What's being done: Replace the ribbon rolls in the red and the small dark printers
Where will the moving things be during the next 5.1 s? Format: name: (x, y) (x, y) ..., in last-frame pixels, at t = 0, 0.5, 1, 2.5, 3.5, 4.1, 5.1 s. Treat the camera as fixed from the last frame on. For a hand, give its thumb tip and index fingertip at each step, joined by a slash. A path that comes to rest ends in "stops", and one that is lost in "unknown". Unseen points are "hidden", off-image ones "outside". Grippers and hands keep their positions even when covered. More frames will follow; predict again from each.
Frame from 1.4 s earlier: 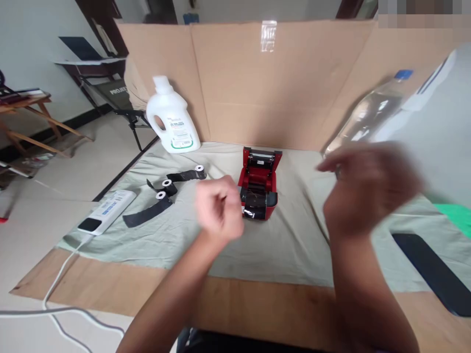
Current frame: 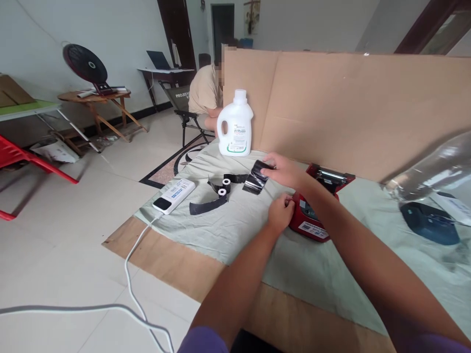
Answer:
black ribbon roll: (260, 173) (240, 183) hidden (237, 182) stops
black ribbon roll: (227, 184) (227, 184) (226, 184) (285, 189) (318, 202) (331, 204) hidden
right hand: (263, 171)/(262, 164) (240, 180)/(235, 176) (230, 181)/(221, 181) (291, 182)/(282, 177) (321, 204)/(308, 197) (355, 176)/(342, 178) (341, 210)/(341, 195)

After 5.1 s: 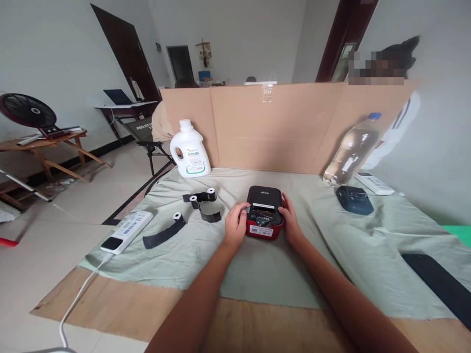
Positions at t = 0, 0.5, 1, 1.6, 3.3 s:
red printer with black lid: (263, 213) (261, 195) (200, 170) (197, 177) (198, 179)
left hand: (244, 210)/(250, 204) (244, 194)/(247, 182) (189, 168)/(192, 159) unknown
right hand: (280, 206)/(282, 193) (263, 213)/(267, 193) (202, 179)/(204, 162) (209, 187)/(209, 179) unknown

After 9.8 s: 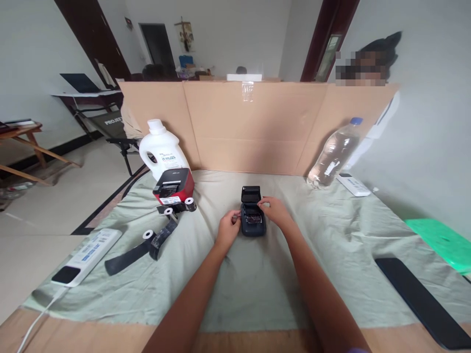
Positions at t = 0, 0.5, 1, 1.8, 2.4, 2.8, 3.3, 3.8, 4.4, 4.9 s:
black ribbon roll: (169, 215) (169, 215) (169, 215) (166, 214) (171, 210) (223, 208) (244, 215) (249, 212) (252, 212) (252, 217)
black ribbon roll: (252, 211) (251, 207) (194, 208) hidden hidden (189, 214) stops
right hand: (261, 204)/(257, 205) (256, 210)/(252, 205) (193, 212)/(192, 210) (167, 211)/(155, 212) (177, 210)/(166, 212) (232, 207)/(231, 201) (251, 214)/(243, 207) (254, 207)/(251, 204) (256, 204)/(257, 197) (261, 198)/(257, 195)

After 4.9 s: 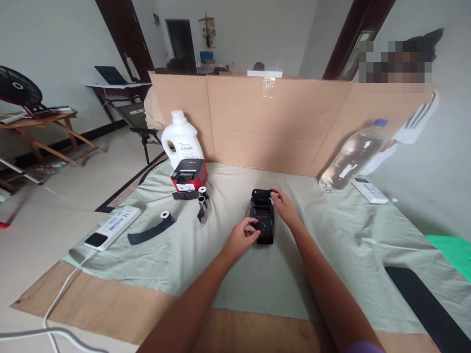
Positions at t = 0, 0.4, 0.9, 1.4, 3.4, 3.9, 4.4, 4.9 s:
red printer with black lid: (189, 175) (189, 175) (189, 175) (189, 175) (197, 173) (192, 175) (204, 165) (264, 200)
small dark printer: (261, 218) (261, 217) (262, 218) (262, 215) (347, 208) stops
left hand: (261, 233)/(259, 225) (259, 235)/(257, 236) (259, 234)/(259, 235) (252, 214)/(249, 212) (197, 169)/(197, 166) (177, 171)/(179, 174) unknown
right hand: (272, 193)/(268, 190) (264, 204)/(264, 196) (264, 205)/(264, 196) (271, 202)/(267, 203) (292, 204)/(289, 195) (191, 189)/(196, 176) (201, 173)/(207, 154) (268, 214)/(277, 194)

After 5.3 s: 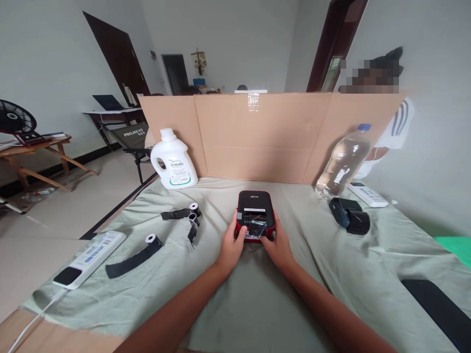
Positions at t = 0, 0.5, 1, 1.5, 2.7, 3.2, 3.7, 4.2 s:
black ribbon roll: hidden hidden hidden hidden (256, 209) (256, 208) (250, 204) (164, 220)
left hand: (244, 224)/(238, 208) (242, 225)/(238, 210) (242, 226)/(237, 209) (242, 227)/(240, 214) (240, 225)/(242, 216) (240, 225)/(241, 215) (240, 226)/(241, 214) (240, 227)/(243, 217)
right hand: (260, 232)/(269, 208) (261, 233)/(273, 210) (260, 234)/(276, 211) (259, 233)/(272, 212) (267, 201)/(261, 199) (256, 208)/(251, 209) (253, 208)/(252, 205) (170, 228)/(161, 225)

